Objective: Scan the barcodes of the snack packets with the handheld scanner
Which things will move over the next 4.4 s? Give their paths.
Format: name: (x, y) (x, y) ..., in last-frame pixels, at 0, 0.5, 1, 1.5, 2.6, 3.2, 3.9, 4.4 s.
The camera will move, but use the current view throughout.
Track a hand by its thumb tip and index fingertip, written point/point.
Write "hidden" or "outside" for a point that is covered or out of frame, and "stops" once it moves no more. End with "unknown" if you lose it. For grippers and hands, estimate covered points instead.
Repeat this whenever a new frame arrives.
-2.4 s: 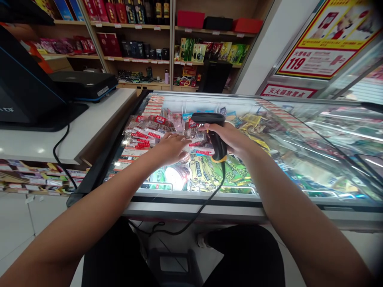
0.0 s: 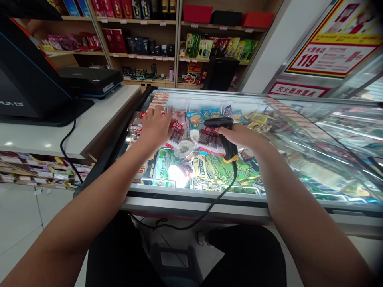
black and yellow barcode scanner: (225, 134) (226, 126) (220, 126) (214, 132) (226, 126) (222, 126) (216, 126) (213, 127)
clear snack packet with red label: (209, 140) (206, 134) (179, 111) (170, 107) (174, 127) (174, 127) hidden hidden
clear snack packet with red label: hidden hidden (205, 140) (205, 140) (212, 135) (202, 129) (171, 101) (172, 100)
left hand: (174, 133)/(176, 119) (200, 141)/(197, 130) (178, 115)/(178, 110) (170, 111)/(167, 106) (201, 152)/(200, 142) (199, 131)/(194, 124) (172, 102)/(168, 97) (171, 104)/(169, 98)
right hand: (214, 129)/(223, 136) (214, 120)/(216, 123) (207, 125)/(210, 126) (203, 134)/(208, 138) (217, 118)/(218, 121) unknown

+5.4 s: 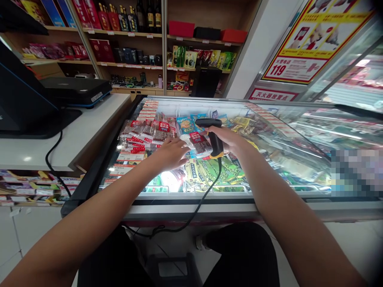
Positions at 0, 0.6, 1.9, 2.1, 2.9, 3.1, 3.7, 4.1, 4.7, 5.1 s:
black and yellow barcode scanner: (213, 134) (210, 125) (203, 130) (201, 133) (202, 139) (201, 137) (193, 138) stops
clear snack packet with red label: (200, 143) (189, 130) (177, 120) (183, 132) (185, 141) (185, 141) (182, 145) (182, 145) (182, 145) hidden
left hand: (188, 159)/(190, 151) (182, 131)/(177, 123) (171, 122)/(165, 119) (176, 136)/(175, 124) (179, 152)/(184, 145) (176, 142)/(182, 143) (168, 111)/(144, 77) (175, 128)/(171, 108) (128, 96)/(146, 129) (182, 128)/(182, 140)
right hand: (203, 130)/(203, 132) (203, 120)/(199, 121) (196, 128)/(190, 127) (193, 131)/(190, 130) (192, 136)/(197, 139) (191, 134)/(197, 139) (203, 124)/(214, 93) (194, 132)/(197, 107) (239, 99)/(222, 132) (186, 144)/(196, 142)

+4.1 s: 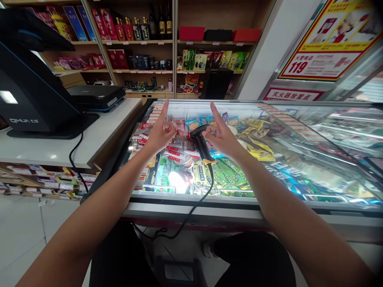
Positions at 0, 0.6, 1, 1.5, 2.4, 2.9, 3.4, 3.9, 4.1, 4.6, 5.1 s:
black and yellow barcode scanner: (201, 141) (201, 141) (200, 139) (187, 133) (186, 141) (188, 149) (169, 125) (170, 126) (169, 125) (176, 131) (184, 137)
clear snack packet with red label: (189, 147) (189, 147) hidden hidden (209, 137) (214, 134) (224, 139) (222, 140) (222, 140) hidden hidden
clear snack packet with red label: hidden hidden hidden hidden hidden hidden (179, 139) (179, 135) (178, 135) (199, 120) (203, 119)
left hand: (183, 130)/(179, 111) (139, 101)/(156, 131) (190, 130)/(190, 142) (192, 127)/(191, 138) (193, 131)/(188, 151) (199, 143)/(190, 156) (175, 112)/(176, 124) (176, 114)/(175, 129) (175, 115)/(176, 129) (182, 119)/(183, 134) (191, 126)/(189, 143)
right hand: (202, 134)/(205, 110) (249, 101)/(231, 134) (194, 146)/(204, 144) (191, 137)/(187, 133) (211, 122)/(217, 127) (218, 120)/(224, 125) (225, 125)/(230, 118) (172, 140)/(180, 137) (173, 141)/(180, 138) (204, 118)/(207, 120) (209, 117)/(212, 118)

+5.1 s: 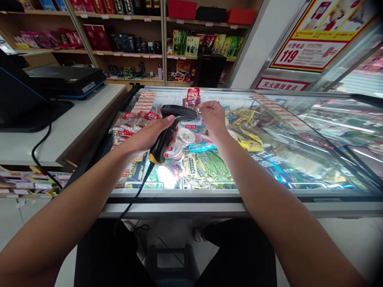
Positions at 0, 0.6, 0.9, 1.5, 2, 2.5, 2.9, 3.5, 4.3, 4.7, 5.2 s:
black and yellow barcode scanner: (169, 128) (154, 113) (155, 114) (152, 113) (151, 112) (164, 121) (165, 123) (156, 116) (157, 117) (166, 128) (166, 131)
clear snack packet with red label: (192, 107) (211, 123) (209, 122) (209, 122) (209, 122) hidden hidden hidden hidden hidden hidden
clear snack packet with red label: hidden (165, 135) (165, 135) (165, 135) (164, 132) (186, 104) (187, 103) (212, 121) (210, 123) hidden hidden
clear snack packet with red label: hidden hidden hidden hidden hidden hidden hidden (168, 140) (170, 136) (198, 113) (200, 113)
left hand: (177, 113)/(176, 134) (158, 97)/(160, 116) (159, 98)/(162, 118) (158, 95)/(159, 118) (156, 95)/(162, 113) (171, 100)/(176, 123) (171, 99)/(177, 124) (159, 97)/(167, 115) (162, 98)/(166, 117) (175, 111)/(176, 134) (177, 115)/(176, 138)
right hand: (199, 105)/(202, 106) (216, 121)/(224, 114) (192, 129)/(212, 116) (185, 126)/(195, 116) (168, 134)/(173, 134) (197, 107)/(197, 110) (198, 107)/(198, 109) (227, 113)/(224, 112) (172, 136)/(180, 129) (201, 104)/(204, 103) (205, 103)/(207, 102)

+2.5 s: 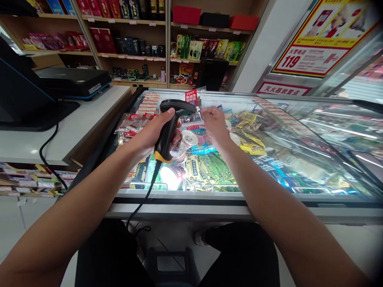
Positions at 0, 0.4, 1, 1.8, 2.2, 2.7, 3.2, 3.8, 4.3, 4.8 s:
black and yellow barcode scanner: (171, 124) (172, 125) (163, 118) (163, 119) (172, 131) (173, 133) (172, 134) (149, 108) (145, 106) (143, 107)
clear snack packet with red label: (192, 107) (193, 107) (216, 124) (216, 126) hidden hidden hidden hidden hidden hidden
clear snack packet with red label: hidden hidden (173, 142) (175, 138) (203, 116) (205, 116) (204, 116) (218, 122) (214, 124) (214, 124)
clear snack packet with red label: hidden hidden hidden hidden hidden hidden hidden (164, 126) (160, 126) (157, 116)
left hand: (178, 104)/(182, 126) (179, 103)/(183, 127) (166, 100)/(173, 117) (170, 101)/(172, 120) (182, 114)/(182, 136) (185, 118)/(181, 140) (185, 119)/(182, 140) (152, 87)/(160, 107) (145, 84)/(153, 104) (145, 89)/(152, 105)
right hand: (202, 111)/(201, 113) (203, 110)/(203, 112) (230, 117)/(228, 116) (176, 138)/(184, 132) (205, 107)/(208, 106) (210, 106)/(211, 105) (210, 106)/(210, 106) (225, 112)/(237, 102) (161, 124)/(168, 124) (160, 122)/(166, 124)

